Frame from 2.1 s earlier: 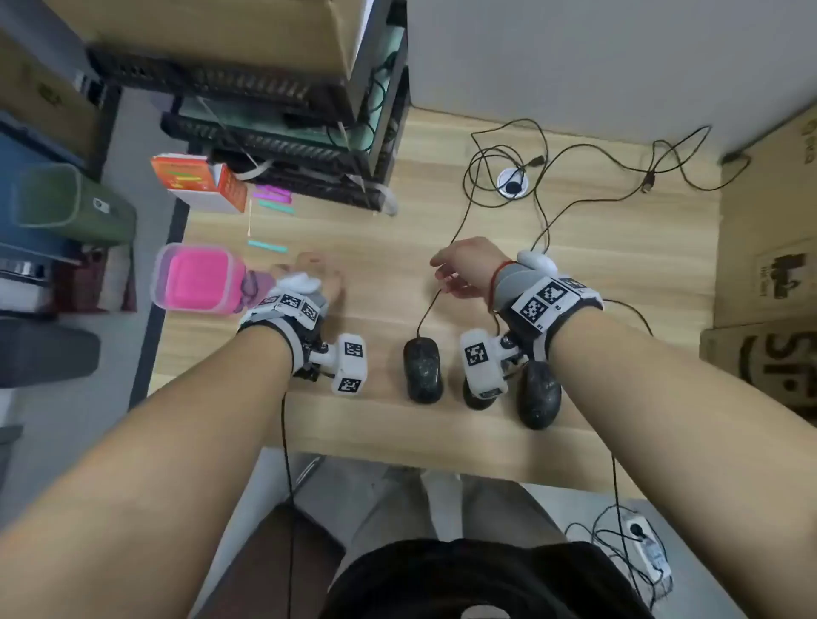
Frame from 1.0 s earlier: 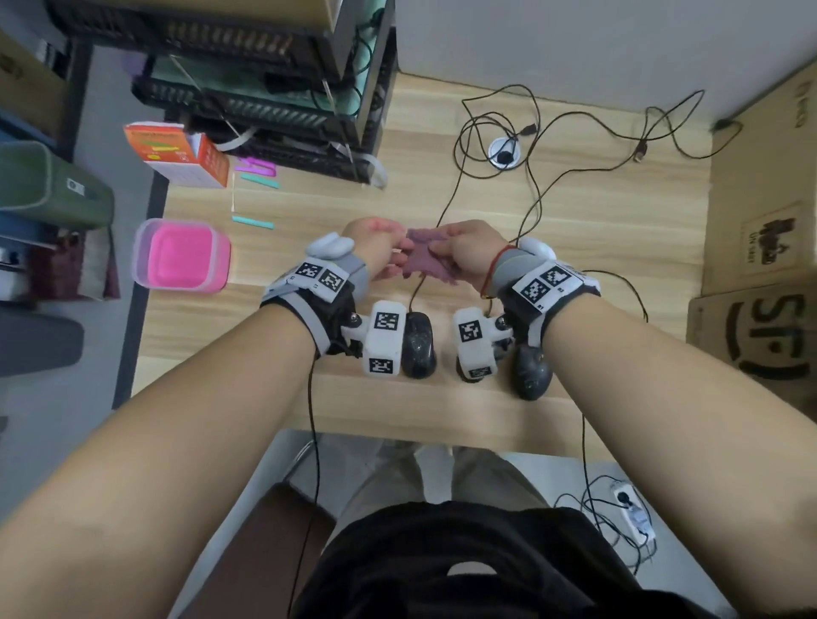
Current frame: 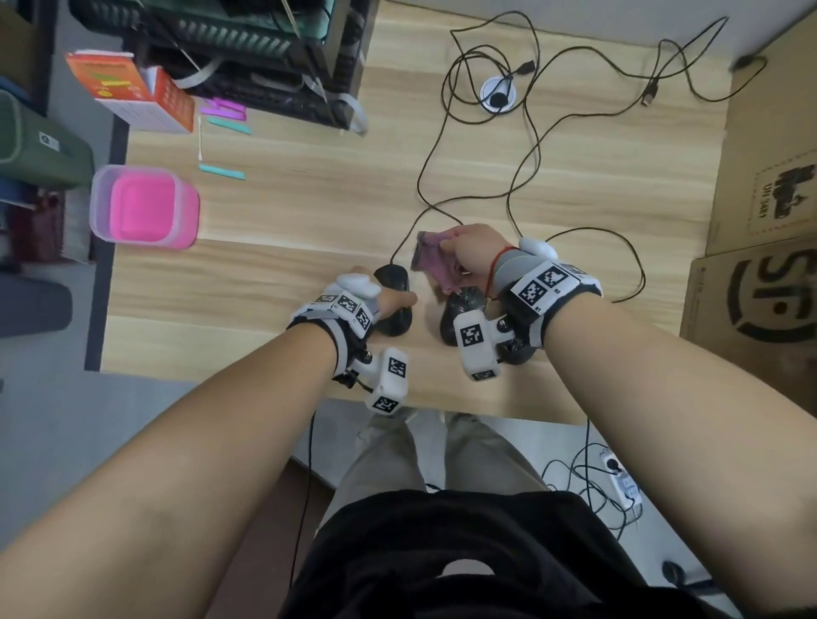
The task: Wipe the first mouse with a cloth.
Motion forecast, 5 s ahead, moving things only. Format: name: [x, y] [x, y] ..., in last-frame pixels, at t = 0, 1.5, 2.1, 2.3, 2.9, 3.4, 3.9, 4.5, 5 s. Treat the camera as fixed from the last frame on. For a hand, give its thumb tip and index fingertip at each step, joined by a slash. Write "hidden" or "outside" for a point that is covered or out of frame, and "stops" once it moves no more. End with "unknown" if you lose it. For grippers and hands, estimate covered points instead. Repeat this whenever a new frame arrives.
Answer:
small purple cloth: [435, 259] outside outside outside [375, 35] [415, 86] [419, 75] [472, 8] [436, 32]
black wired mouse: [392, 300] [394, 35] [373, 59] [377, 74] [373, 50] [363, 51] [360, 36] [408, 23] [382, 64]
left hand: [419, 296]/[376, 300] outside/[425, 10] outside/[409, 11] [361, 5]/[405, 30] [358, 1]/[402, 30] [336, 2]/[397, 30] outside/[395, 13] outside outside/[423, 13]
right hand: [447, 252]/[430, 247] outside [383, 1]/outside [375, 18]/[383, 23] [373, 88]/[389, 67] [370, 64]/[387, 27] [379, 31]/[396, 3] outside outside

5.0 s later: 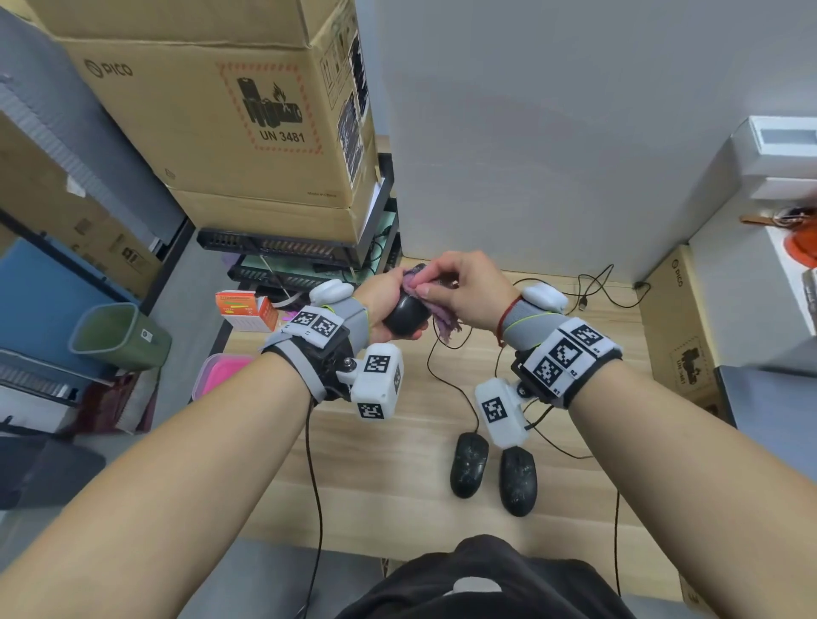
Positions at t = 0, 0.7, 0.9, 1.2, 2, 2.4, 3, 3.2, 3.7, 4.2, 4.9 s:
small purple cloth: [431, 300] [444, 281] [425, 310] [441, 283] [422, 306] [426, 302] [431, 288] [444, 262] [442, 259] [427, 283] [428, 303]
black wired mouse: [407, 310] [418, 301] [400, 301] [414, 300] [399, 299] [394, 298] [400, 295] [417, 288] [417, 287] [399, 279] [398, 286]
left hand: [413, 275]/[426, 286] [425, 269]/[436, 289] [408, 271]/[421, 279] [417, 272]/[430, 287] [400, 272]/[409, 268] [391, 281]/[398, 260] [405, 269]/[415, 260] [413, 267]/[426, 260] [412, 264]/[429, 257] [395, 259]/[408, 248] [396, 271]/[407, 255]
right hand: [416, 288]/[415, 286] [430, 263]/[430, 265] [406, 297]/[406, 293] [428, 267]/[429, 268] [402, 297]/[397, 291] [405, 295]/[398, 286] [418, 273]/[416, 270] [433, 249]/[431, 245] [428, 249]/[428, 245] [412, 258]/[415, 251] [411, 289]/[412, 280]

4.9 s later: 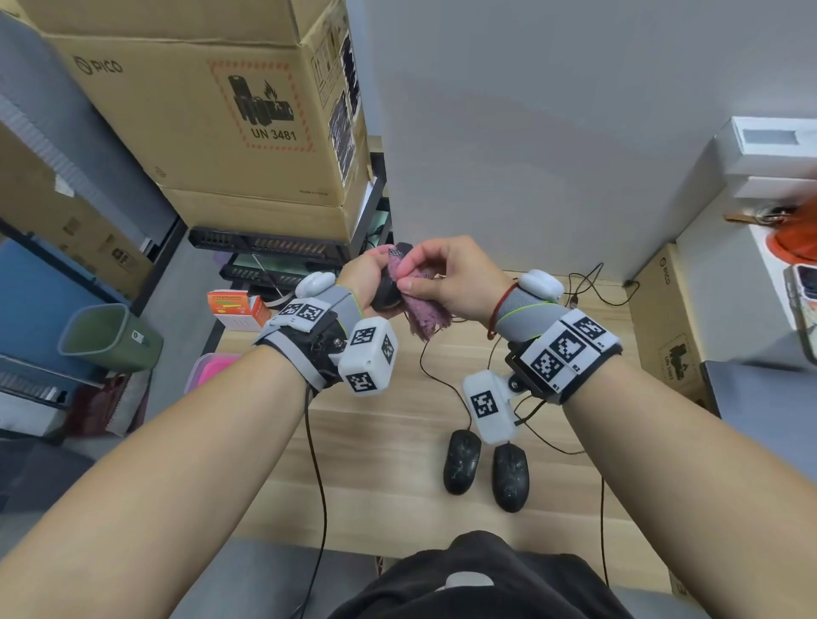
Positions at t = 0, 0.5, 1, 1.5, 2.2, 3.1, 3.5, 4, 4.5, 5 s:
small purple cloth: [419, 300] [453, 282] [435, 298] [430, 307] [422, 313] [407, 262] [416, 284] [399, 280] [400, 298] [407, 301]
black wired mouse: [389, 283] [412, 298] [406, 299] [401, 299] [396, 295] [399, 300] [393, 292] [397, 298] [398, 274] [399, 270]
left hand: [388, 269]/[399, 253] [417, 272]/[418, 283] [399, 264]/[416, 270] [396, 258]/[418, 273] [391, 260]/[420, 278] [404, 256]/[423, 267] [391, 252]/[424, 268] [396, 253]/[418, 270] [390, 253]/[414, 263] [383, 237]/[411, 243]
right hand: [402, 286]/[403, 277] [439, 263]/[441, 261] [414, 281]/[417, 280] [404, 295]/[410, 293] [401, 313]/[404, 309] [427, 247]/[417, 233] [409, 284]/[416, 261] [402, 282]/[393, 266] [390, 291]/[389, 271] [396, 300]/[408, 288]

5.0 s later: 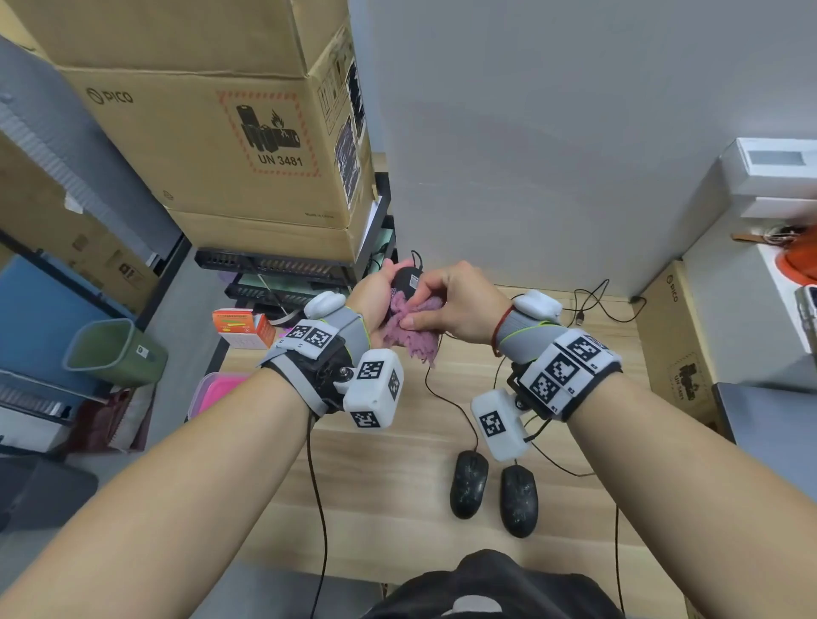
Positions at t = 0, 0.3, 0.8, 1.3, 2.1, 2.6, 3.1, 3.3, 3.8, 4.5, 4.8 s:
small purple cloth: [414, 327] [441, 290] [438, 311] [445, 299] [439, 293] [437, 307] [434, 317] [426, 333] [452, 296] [438, 306] [435, 325]
black wired mouse: [405, 294] [419, 308] [415, 300] [418, 306] [423, 324] [417, 326] [412, 324] [405, 299] [419, 320] [416, 318] [406, 301]
left hand: [389, 260]/[417, 266] [394, 248]/[442, 265] [419, 286]/[420, 263] [432, 272]/[434, 288] [420, 280]/[447, 291] [416, 286]/[441, 296] [404, 282]/[429, 289] [409, 274]/[423, 285] [412, 274]/[445, 304] [404, 279]/[447, 294] [411, 276]/[435, 295]
right hand: [403, 325]/[415, 313] [431, 282]/[447, 279] [427, 304]/[438, 293] [438, 305]/[443, 294] [426, 288]/[436, 277] [425, 299]/[436, 290] [422, 306]/[435, 295] [411, 325]/[433, 309] [451, 278]/[478, 267] [421, 292]/[435, 276] [409, 312]/[420, 299]

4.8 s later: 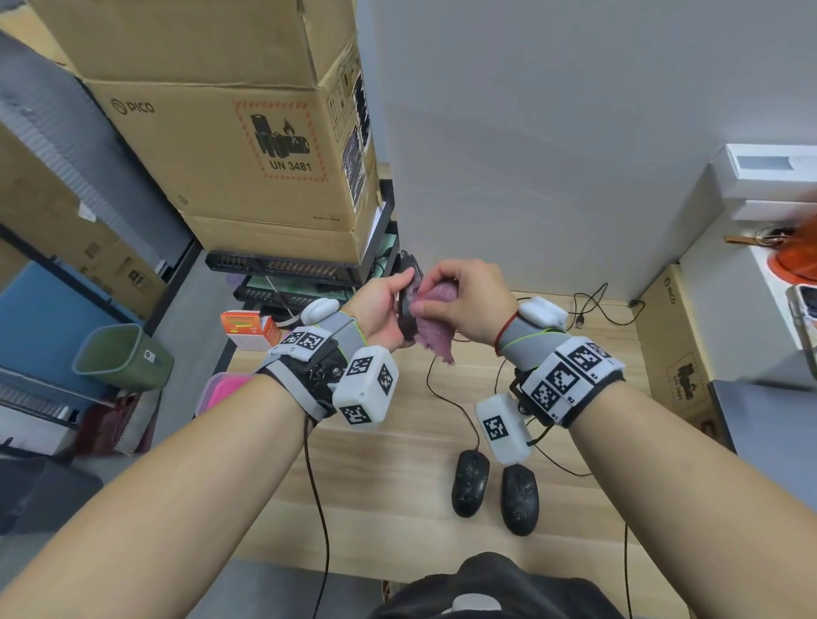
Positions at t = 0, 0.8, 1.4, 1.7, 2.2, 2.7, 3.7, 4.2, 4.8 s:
small purple cloth: [435, 319] [435, 319] [433, 340] [431, 321] [435, 306] [448, 297] [435, 305] [433, 292] [412, 310]
left hand: [412, 274]/[435, 291] [372, 240]/[443, 290] [370, 232]/[448, 287] [386, 235]/[447, 297] [393, 236]/[448, 291] [398, 237]/[424, 301] [406, 251]/[434, 296] [391, 252]/[433, 295] [398, 261]/[428, 290]
right hand: [410, 307]/[421, 294] [409, 313]/[408, 299] [410, 336]/[413, 325] [408, 314]/[411, 302] [412, 289]/[413, 276] [428, 278]/[433, 271] [429, 298]/[421, 293] [423, 316]/[418, 273] [406, 331]/[401, 308]

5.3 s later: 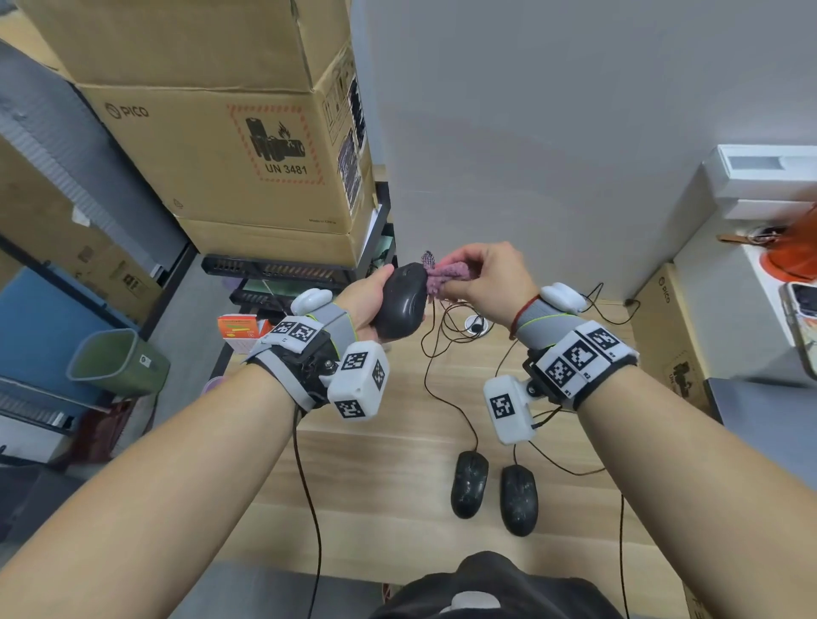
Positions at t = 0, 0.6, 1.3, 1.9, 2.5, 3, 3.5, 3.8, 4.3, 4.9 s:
small purple cloth: [446, 274] [432, 278] [435, 272] [461, 266] [434, 286] [453, 269] [433, 285] [440, 288] [488, 295] [446, 281]
black wired mouse: [401, 301] [396, 312] [409, 320] [412, 322] [412, 316] [387, 318] [388, 334] [390, 328] [368, 298] [399, 316]
left hand: [394, 267]/[410, 285] [391, 268]/[403, 295] [401, 257]/[414, 305] [412, 275]/[422, 303] [396, 275]/[411, 298] [411, 267]/[409, 295] [419, 286]/[423, 307] [417, 281]/[421, 301] [395, 247]/[393, 269] [428, 260]/[433, 266]
right hand: [443, 292]/[438, 274] [425, 293]/[421, 275] [419, 290]/[426, 277] [447, 280]/[458, 266] [415, 304]/[431, 290] [445, 281]/[445, 269] [423, 297]/[426, 298] [427, 296]/[434, 302] [483, 305]/[483, 311] [435, 290]/[445, 298]

